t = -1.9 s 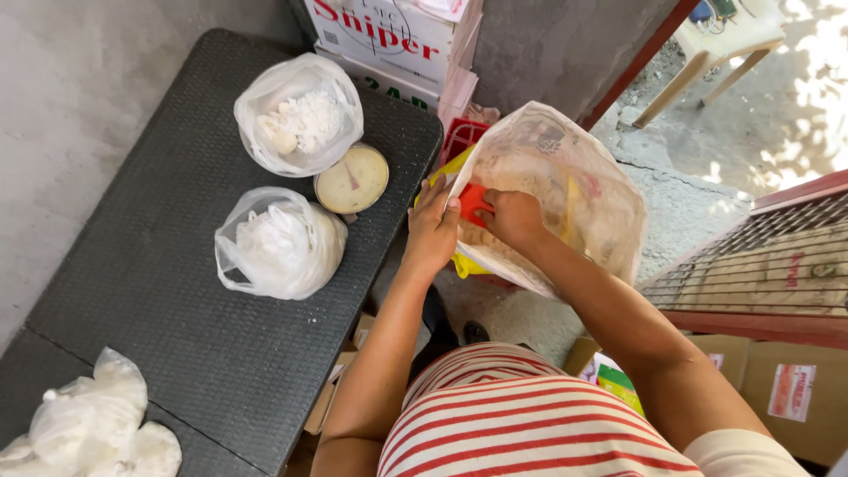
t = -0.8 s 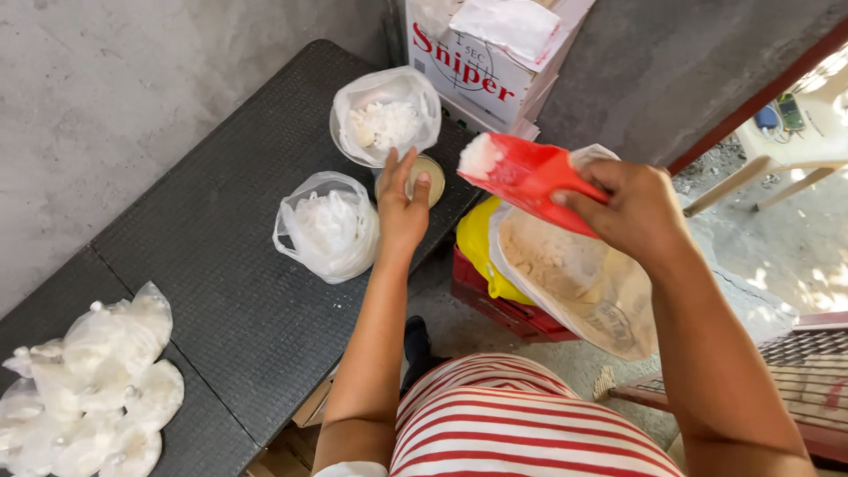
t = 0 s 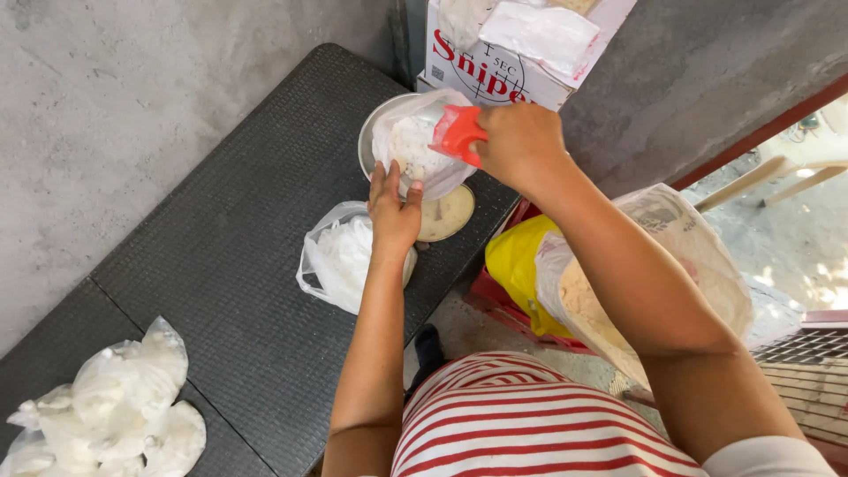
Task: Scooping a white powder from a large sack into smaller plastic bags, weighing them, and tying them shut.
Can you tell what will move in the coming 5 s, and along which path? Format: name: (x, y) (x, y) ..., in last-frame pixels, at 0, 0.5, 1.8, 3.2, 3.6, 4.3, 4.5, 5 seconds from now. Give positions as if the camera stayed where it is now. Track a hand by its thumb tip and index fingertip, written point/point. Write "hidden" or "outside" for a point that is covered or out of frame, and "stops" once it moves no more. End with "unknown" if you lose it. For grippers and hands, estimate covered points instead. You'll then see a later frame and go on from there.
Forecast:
red plastic scoop: (458, 134) (622, 211) (578, 249) (504, 164) (432, 138) (542, 161) (633, 217) (622, 279)
left hand: (419, 185)/(395, 162) (532, 221)/(515, 188) (569, 260)/(564, 233) (424, 203)/(405, 173) (417, 192)/(396, 165) (485, 208)/(462, 174) (532, 231)/(520, 201) (565, 253)/(555, 226)
right hand: (475, 149)/(490, 137) (653, 225)/(666, 232) (582, 262)/(593, 258) (519, 171)/(548, 158) (454, 139)/(456, 140) (568, 181)/(581, 182) (670, 240)/(682, 244) (635, 296)/(650, 291)

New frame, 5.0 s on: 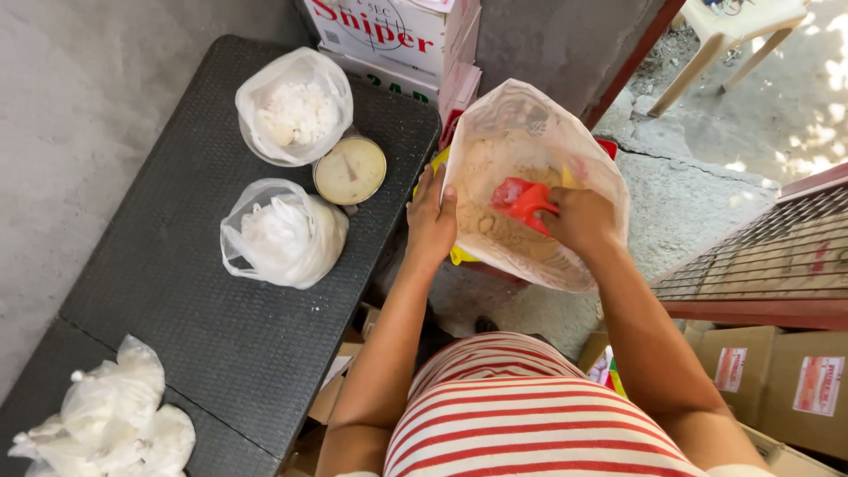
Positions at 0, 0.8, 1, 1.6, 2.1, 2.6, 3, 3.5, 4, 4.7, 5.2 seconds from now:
red plastic scoop: (523, 201) (505, 195) (533, 194) (352, 120) (278, 93) (399, 117) (521, 184) (458, 227) stops
small clear plastic bag: (295, 107) (295, 107) (295, 107) (285, 111) (269, 116) (284, 113) (284, 113) (284, 113) (265, 117) (241, 123) (198, 114)
left hand: (451, 189)/(441, 165) (452, 186)/(441, 165) (428, 180)/(418, 157) (299, 165)/(283, 145) (269, 161)/(256, 145) (375, 168)/(355, 142) (449, 185)/(428, 163) (397, 192)/(364, 171) (270, 161)/(243, 142) (204, 101)/(198, 78) (195, 159)/(117, 145)
right hand: (538, 215)/(553, 207) (524, 209)/(536, 199) (560, 206)/(574, 200) (383, 122)/(406, 108) (306, 108)/(319, 92) (434, 129)/(443, 132) (549, 197)/(553, 198) (477, 174)/(486, 148) (300, 124)/(305, 101) (235, 99)/(236, 88) (134, 73)/(134, 72)

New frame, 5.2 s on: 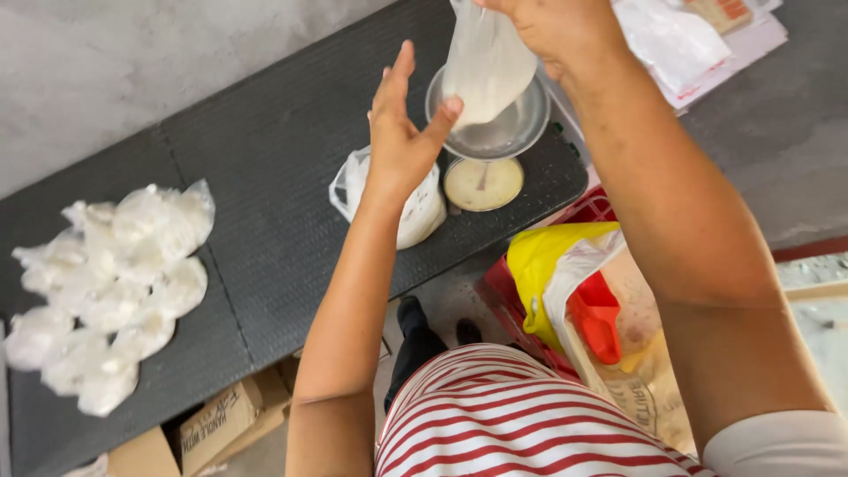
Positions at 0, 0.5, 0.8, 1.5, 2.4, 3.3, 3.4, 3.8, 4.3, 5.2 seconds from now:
small clear plastic bag: (485, 69) (345, 237) (266, 263) (283, 165) (290, 277) (305, 275) (307, 276) (315, 268) (320, 269) (300, 272)
left hand: (460, 107)/(413, 49) (374, 196)/(365, 174) (251, 243)/(232, 237) (223, 207)/(215, 199) (284, 273)/(286, 268) (303, 270)/(305, 265) (304, 268)/(306, 264) (308, 270)/(303, 273) (299, 269)/(302, 274) (291, 277)/(283, 276)
right hand: (479, 4)/(479, 3) (283, 149)/(267, 127) (279, 144)/(273, 135) (253, 236)/(237, 243) (281, 258)/(270, 248) (303, 270)/(302, 267) (304, 269)/(305, 264) (314, 263)/(315, 258) (311, 267)/(313, 260) (286, 268)/(290, 264)

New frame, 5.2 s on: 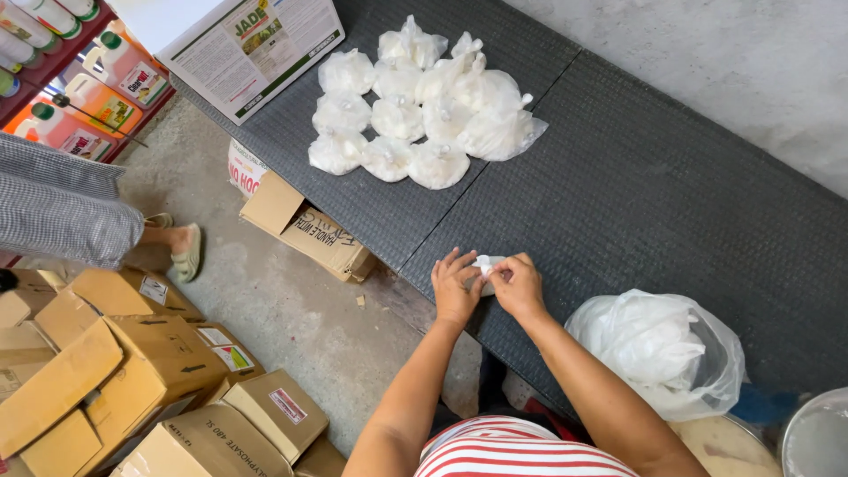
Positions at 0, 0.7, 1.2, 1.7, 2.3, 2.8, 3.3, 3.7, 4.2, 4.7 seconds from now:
small clear plastic bag: (485, 273) (477, 278) (483, 276) (491, 162) (496, 189) stops
small clear plastic bag: hidden hidden hidden hidden hidden hidden hidden hidden (676, 391) (439, 342)
left hand: (484, 280)/(482, 272) (470, 294)/(451, 265) (463, 275)/(458, 272) (473, 181)/(468, 165) (557, 250)/(558, 223) (628, 372)/(647, 377) (611, 367)/(622, 358) (615, 369)/(630, 356) (470, 371)/(483, 347) (426, 318)/(436, 307)
right hand: (491, 271)/(496, 272) (489, 284)/(496, 260) (497, 267)/(503, 263) (512, 178)/(517, 165) (561, 271)/(585, 248) (638, 395)/(665, 383) (684, 395)/(711, 381) (647, 378)/(665, 364) (674, 393)/(676, 392) (420, 413)/(424, 407)

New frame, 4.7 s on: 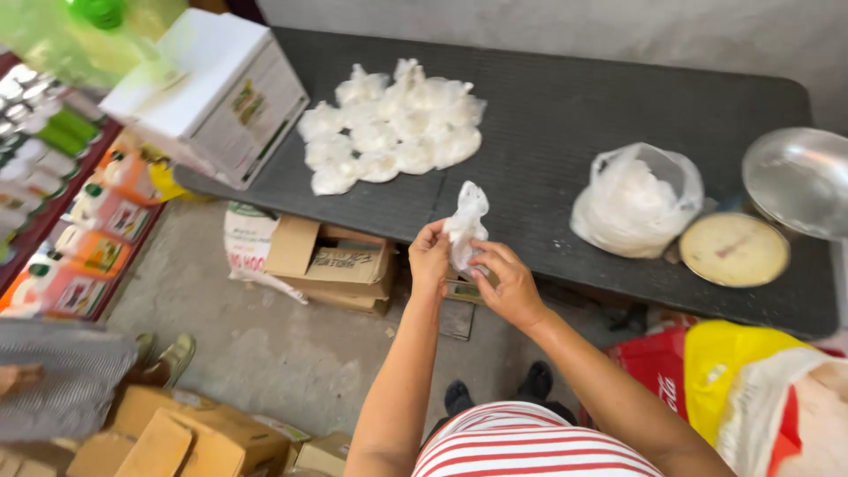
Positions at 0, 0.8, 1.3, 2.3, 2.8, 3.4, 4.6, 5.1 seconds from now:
small clear plastic bag: (465, 228) (381, 255) (384, 258) (429, 258) (463, 237) (619, 183) (825, 198) (833, 191)
left hand: (448, 231)/(451, 221) (356, 276)/(354, 272) (363, 259)/(362, 254) (400, 261)/(395, 253) (415, 236)/(428, 228) (558, 192)/(570, 159) (760, 208)/(792, 167) (760, 194)/(788, 159)
right hand: (474, 270)/(475, 260) (393, 228)/(396, 234) (409, 245)/(407, 243) (461, 233)/(454, 225) (509, 230)/(504, 216) (679, 211)/(678, 164) outside (745, 209)/(751, 205)

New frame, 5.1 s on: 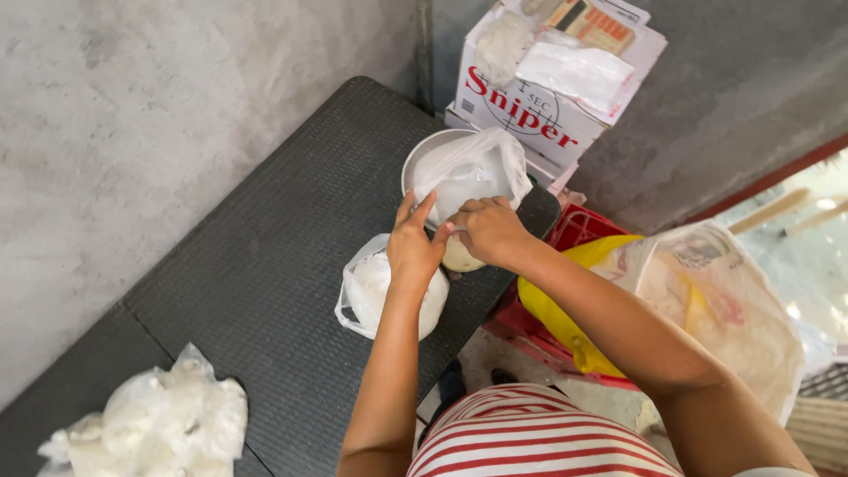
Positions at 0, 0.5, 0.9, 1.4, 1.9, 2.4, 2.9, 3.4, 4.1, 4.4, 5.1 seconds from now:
red plastic scoop: (650, 333) (650, 333) (650, 333) (619, 307) (677, 342) (660, 321) (658, 318) (690, 324) (724, 300) (563, 220) (518, 184)
small clear plastic bag: (470, 172) (494, 172) (494, 172) (494, 172) (494, 172) (494, 172) (494, 172) (494, 172) (483, 172) (474, 161) (477, 172)
left hand: (451, 226)/(432, 193) (496, 210)/(481, 173) (616, 244)/(612, 203) (660, 267)/(649, 249) (665, 293)/(661, 287) (677, 295)/(668, 287) (677, 286)/(671, 278) (671, 272)/(661, 268) (488, 225)/(483, 199) (453, 204)/(445, 180) (443, 202)/(441, 170)
right hand: (455, 237)/(452, 225) (505, 254)/(504, 224) (688, 292)/(686, 276) (651, 342)/(650, 329) (689, 365)/(703, 351) (668, 339)/(683, 335) (663, 334)/(676, 329) (707, 348)/(719, 338) (772, 317)/(782, 315) (590, 228)/(602, 211) (536, 195)/(548, 187)

